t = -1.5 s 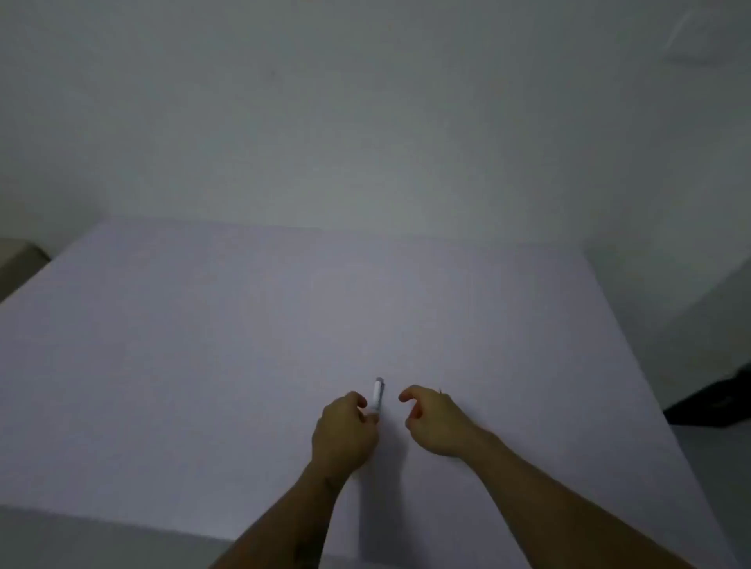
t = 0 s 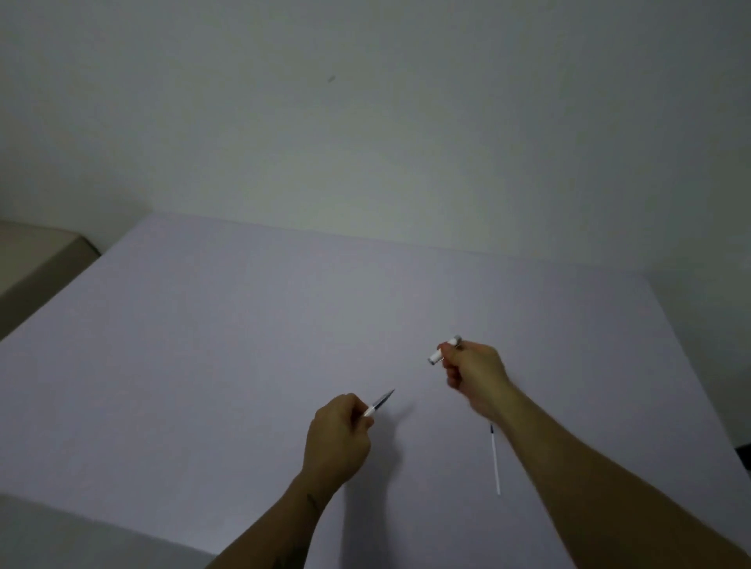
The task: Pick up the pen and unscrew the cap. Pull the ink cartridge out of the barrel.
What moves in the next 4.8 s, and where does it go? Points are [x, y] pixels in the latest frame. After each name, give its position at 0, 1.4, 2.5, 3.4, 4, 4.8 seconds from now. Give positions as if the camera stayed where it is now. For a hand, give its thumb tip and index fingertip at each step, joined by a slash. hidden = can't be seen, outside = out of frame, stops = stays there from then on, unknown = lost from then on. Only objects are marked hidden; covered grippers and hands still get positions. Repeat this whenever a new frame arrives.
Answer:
white pen barrel: [367, 413] [383, 414] [375, 421] [338, 431] [334, 431] [330, 434]
white pen cap with clip: [444, 351] [439, 444] [430, 466] hidden hidden hidden
silver pen tip section: [383, 399] [392, 395] [389, 402] [352, 420] [349, 419] [346, 423]
left hand: [369, 416]/[367, 420] [385, 419]/[387, 416] [374, 425]/[379, 425] [334, 435]/[338, 436] [329, 435]/[334, 437] [326, 437]/[329, 440]
right hand: [442, 351]/[435, 356] [439, 416]/[435, 405] [389, 402]/[381, 404] [355, 421]/[346, 416] [351, 423]/[341, 418] [350, 420]/[342, 421]

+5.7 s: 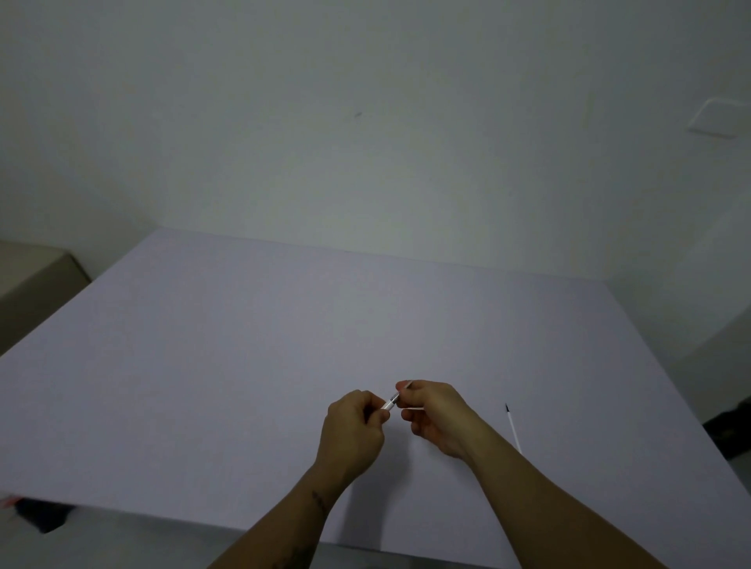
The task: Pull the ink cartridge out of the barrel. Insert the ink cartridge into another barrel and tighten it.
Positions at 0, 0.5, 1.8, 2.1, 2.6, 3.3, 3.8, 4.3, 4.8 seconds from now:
white pen barrel: [386, 407] [386, 407] [388, 405] [387, 407] [392, 413] [402, 410] [403, 418] [399, 424] [400, 426]
silver pen tip section: [399, 394] [399, 394] [404, 391] [407, 390] [419, 386] [441, 368] [444, 411] [437, 412] [431, 413]
left hand: [381, 411]/[386, 412] [379, 411]/[384, 411] [382, 406]/[387, 405] [379, 410]/[386, 409] [390, 415]/[396, 412] [403, 412]/[406, 407] [404, 420]/[404, 412] [399, 428]/[403, 429] [395, 432]/[404, 432]
right hand: [402, 398]/[393, 393] [399, 393]/[392, 396] [397, 394]/[391, 396] [407, 398]/[393, 390] [417, 391]/[410, 382] [443, 373]/[434, 364] [448, 421]/[447, 421] [432, 421]/[433, 415] [418, 416]/[412, 413]

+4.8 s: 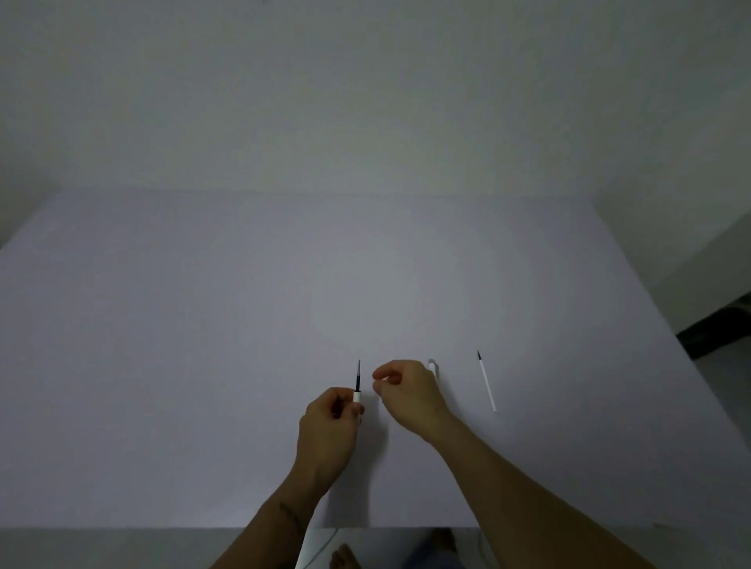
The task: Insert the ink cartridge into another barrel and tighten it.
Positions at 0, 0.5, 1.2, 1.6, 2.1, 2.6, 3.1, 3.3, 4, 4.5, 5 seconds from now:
white pen barrel: [357, 398] [377, 413] [419, 407] [446, 394] [446, 385] [449, 379] [442, 375] [438, 371] [382, 376] [313, 396] [310, 406]
silver pen tip section: [396, 373] [390, 374] [390, 374] [390, 374] [390, 374] [390, 374] [390, 374] [390, 374] [390, 374] [385, 368] [379, 363]
clear cartridge with black ink: [358, 382] [404, 362] [512, 398] [516, 366] [511, 383] stops
white ink cartridge: [487, 381] [487, 381] [487, 381] [487, 381] [487, 373] [479, 331] [462, 333] [453, 341] [387, 353] [314, 379] [312, 388]
left hand: [352, 405]/[362, 404] [374, 416]/[378, 416] [418, 411]/[421, 410] [444, 398]/[446, 400] [445, 389]/[447, 388] [448, 383]/[450, 383] [437, 378]/[444, 377] [434, 375]/[440, 373] [379, 379]/[386, 376] [312, 401]/[316, 398] [309, 411]/[312, 409]
right hand: [378, 383]/[372, 379] [412, 355]/[402, 360] [507, 384]/[509, 389] [514, 374]/[524, 378] [488, 391]/[492, 388] [476, 344]/[472, 346] [461, 345]/[456, 348] [449, 359]/[443, 358] [386, 354]/[383, 355] [384, 368]/[393, 364] [377, 368]/[373, 361]

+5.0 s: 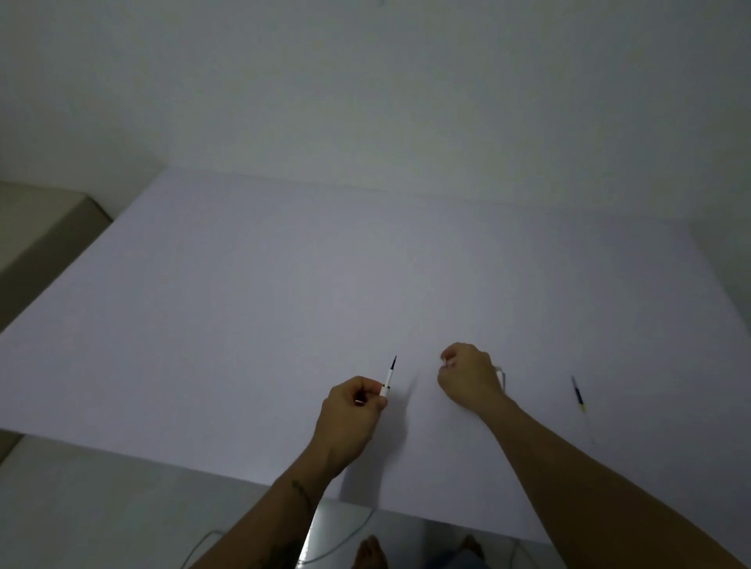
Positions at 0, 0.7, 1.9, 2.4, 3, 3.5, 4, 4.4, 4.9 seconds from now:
white pen barrel: [384, 392] [406, 401] [423, 399] [424, 396] [425, 389] [427, 394] [430, 397] stops
silver pen tip section: [446, 363] [429, 353] [436, 373] [438, 377] [440, 369] [443, 376] [445, 384] stops
white ink cartridge: [390, 375] [412, 385] hidden hidden hidden hidden hidden hidden hidden
left hand: [382, 397]/[386, 395] [402, 402]/[408, 401] [419, 404]/[425, 405] [419, 396]/[428, 396] [423, 389]/[429, 389] [426, 397]/[429, 396] [429, 399]/[432, 398] stops
right hand: [446, 367]/[441, 360] [434, 356]/[431, 345] [435, 380]/[429, 371] [434, 387]/[429, 386] [434, 375]/[427, 371] [440, 386]/[433, 383] [437, 381]/[440, 395] [439, 388]/[442, 401] [442, 388]/[436, 388]

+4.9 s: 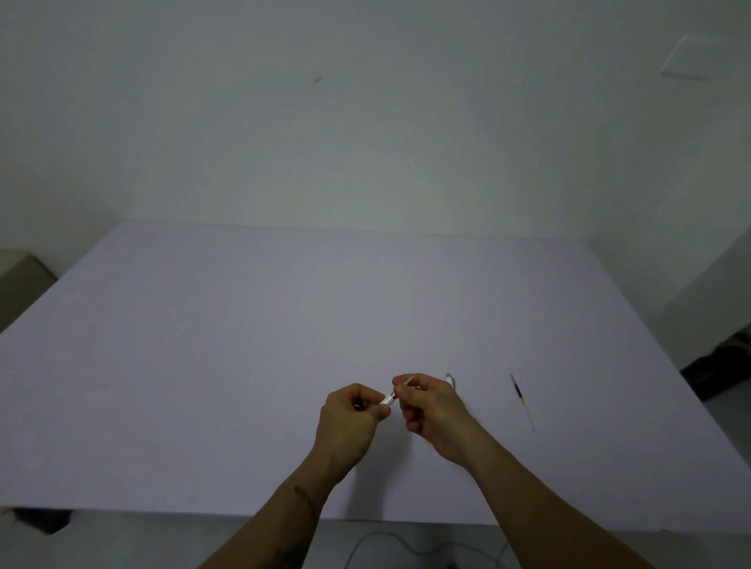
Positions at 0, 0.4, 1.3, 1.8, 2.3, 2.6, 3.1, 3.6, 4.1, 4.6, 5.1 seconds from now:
silver pen tip section: [401, 388] [402, 389] [410, 392] [413, 392] [411, 393] [409, 394] [407, 389] [413, 388] [418, 391] [418, 401] [413, 399]
right hand: [394, 390]/[390, 391] [398, 391]/[389, 390] [401, 389]/[402, 400] [402, 384]/[406, 400] [404, 394]/[397, 395] [400, 391]/[398, 400] [400, 397]/[396, 397] [399, 386]/[406, 400] [407, 396]/[403, 398] [413, 401]/[409, 403] [404, 394]/[405, 402]

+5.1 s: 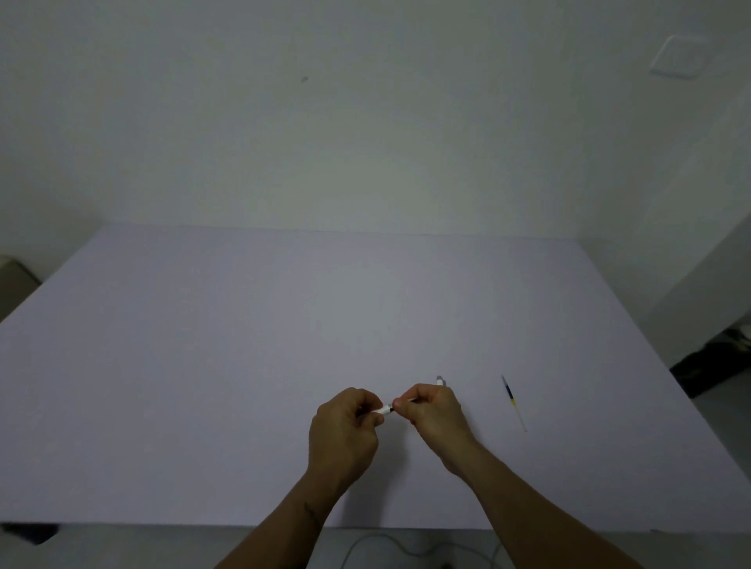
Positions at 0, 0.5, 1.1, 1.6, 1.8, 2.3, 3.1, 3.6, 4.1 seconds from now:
white pen barrel: [381, 411] [380, 398] [391, 394] [390, 394] [389, 397] [390, 391] [393, 398] [419, 401] [421, 398]
white pen cap with clip: [440, 381] [440, 381] [449, 371] [442, 342] [434, 354] [415, 369] [399, 370] [427, 369] [442, 367]
silver pen tip section: [402, 404] [394, 384] [403, 381] [401, 381] [401, 384] [397, 386] hidden hidden hidden
left hand: [377, 415]/[381, 408] [375, 400]/[382, 400] [387, 397]/[393, 399] [387, 396]/[394, 397] [385, 399]/[393, 401] [385, 392]/[391, 392] [391, 401]/[395, 398] [422, 401]/[416, 401] [424, 399]/[419, 401]
right hand: [393, 399]/[394, 408] [444, 388]/[449, 378] [439, 391]/[446, 380] [432, 352]/[431, 338] [426, 361]/[424, 348] [419, 366]/[413, 354] [413, 369]/[409, 359] [479, 399]/[459, 386] [504, 403]/[485, 391]

